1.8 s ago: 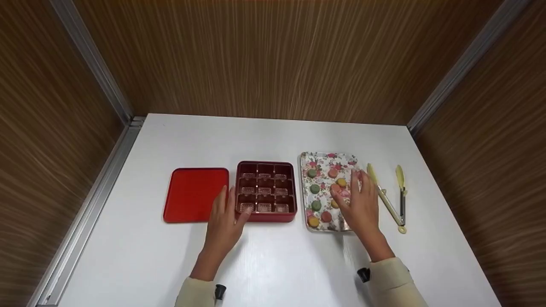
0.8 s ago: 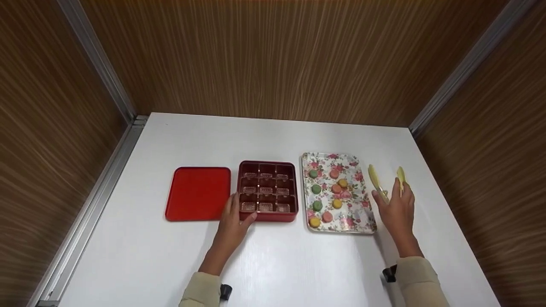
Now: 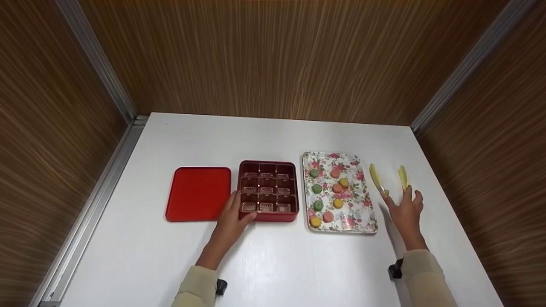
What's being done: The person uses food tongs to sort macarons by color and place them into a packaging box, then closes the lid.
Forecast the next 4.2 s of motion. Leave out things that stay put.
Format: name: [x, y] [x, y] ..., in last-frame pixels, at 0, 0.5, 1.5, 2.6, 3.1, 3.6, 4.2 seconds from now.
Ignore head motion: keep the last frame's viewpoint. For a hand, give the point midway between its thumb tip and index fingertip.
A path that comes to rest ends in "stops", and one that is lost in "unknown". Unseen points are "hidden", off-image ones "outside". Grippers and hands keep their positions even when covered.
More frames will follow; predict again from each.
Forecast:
yellow-tipped metal food tongs: [393, 191] [394, 193] [395, 194] [395, 194] [389, 190] [384, 189] [371, 190]
right hand: [402, 188] [407, 192] [399, 198] [401, 197] [395, 194] [389, 194] [376, 197]

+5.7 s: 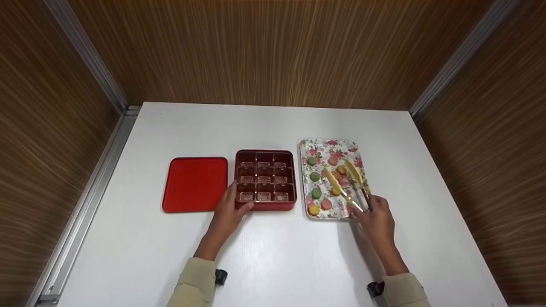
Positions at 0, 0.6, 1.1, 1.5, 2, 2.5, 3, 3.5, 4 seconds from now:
yellow-tipped metal food tongs: [354, 192] [352, 195] [355, 193] [359, 191] [345, 191] [337, 194] stops
right hand: [364, 200] [361, 203] [365, 201] [369, 199] [355, 200] [347, 203] [346, 199] stops

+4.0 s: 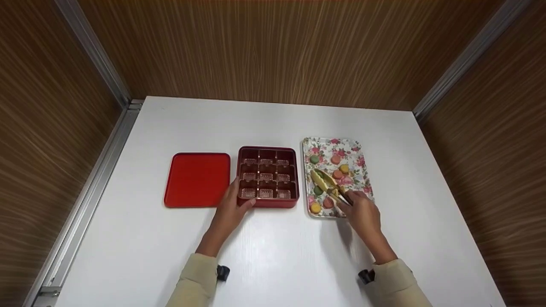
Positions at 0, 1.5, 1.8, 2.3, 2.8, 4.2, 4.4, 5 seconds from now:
yellow-tipped metal food tongs: [336, 190] [336, 180] [330, 179] [310, 175] [289, 179] [268, 196] [276, 195] [314, 190]
green macaron: [318, 174] [318, 164] [313, 160] [291, 158] [270, 163] [247, 184] [248, 187] [250, 194]
right hand: [344, 196] [348, 187] [342, 184] [321, 183] [301, 187] [281, 202] [287, 200] [326, 197]

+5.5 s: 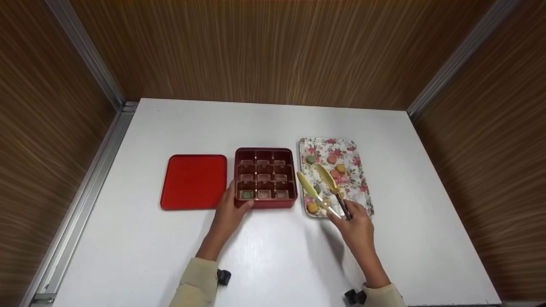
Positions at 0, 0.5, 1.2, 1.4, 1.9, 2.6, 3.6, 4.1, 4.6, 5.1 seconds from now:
yellow-tipped metal food tongs: [330, 197] [338, 203] [335, 206] [336, 207] [336, 207] [335, 207] [326, 187] [302, 183] [277, 182] [268, 183]
green macaron: [317, 189] [317, 189] [317, 189] [317, 189] [317, 189] [318, 189] [307, 169] [283, 166] [258, 167] [249, 169]
right hand: [340, 204] [348, 211] [346, 212] [346, 212] [345, 212] [345, 211] [335, 193] [313, 188] [290, 186] [280, 186]

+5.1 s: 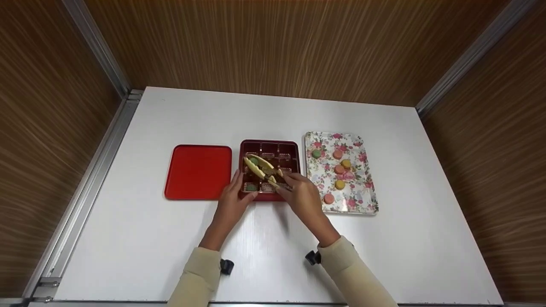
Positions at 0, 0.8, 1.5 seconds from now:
yellow-tipped metal food tongs: [273, 176] [279, 174] [314, 167]
right hand: [285, 179] [291, 179] [322, 175]

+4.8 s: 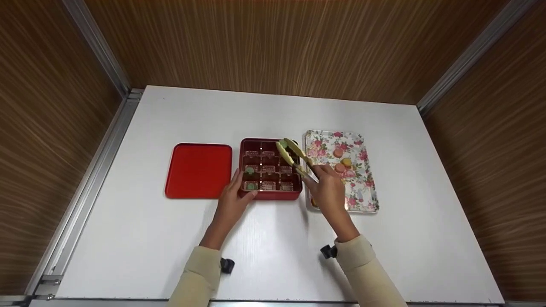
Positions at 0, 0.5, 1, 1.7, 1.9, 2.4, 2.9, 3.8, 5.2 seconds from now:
yellow-tipped metal food tongs: [302, 164] [279, 162] [274, 164] [278, 164] [283, 165] [297, 169] [319, 178] [352, 195] [356, 208]
green macaron: [284, 144] [260, 145] [256, 151] [250, 153] stops
right hand: [311, 170] [291, 167] [285, 169] [290, 170] [294, 171] [308, 175] [328, 186] [363, 206] [367, 217]

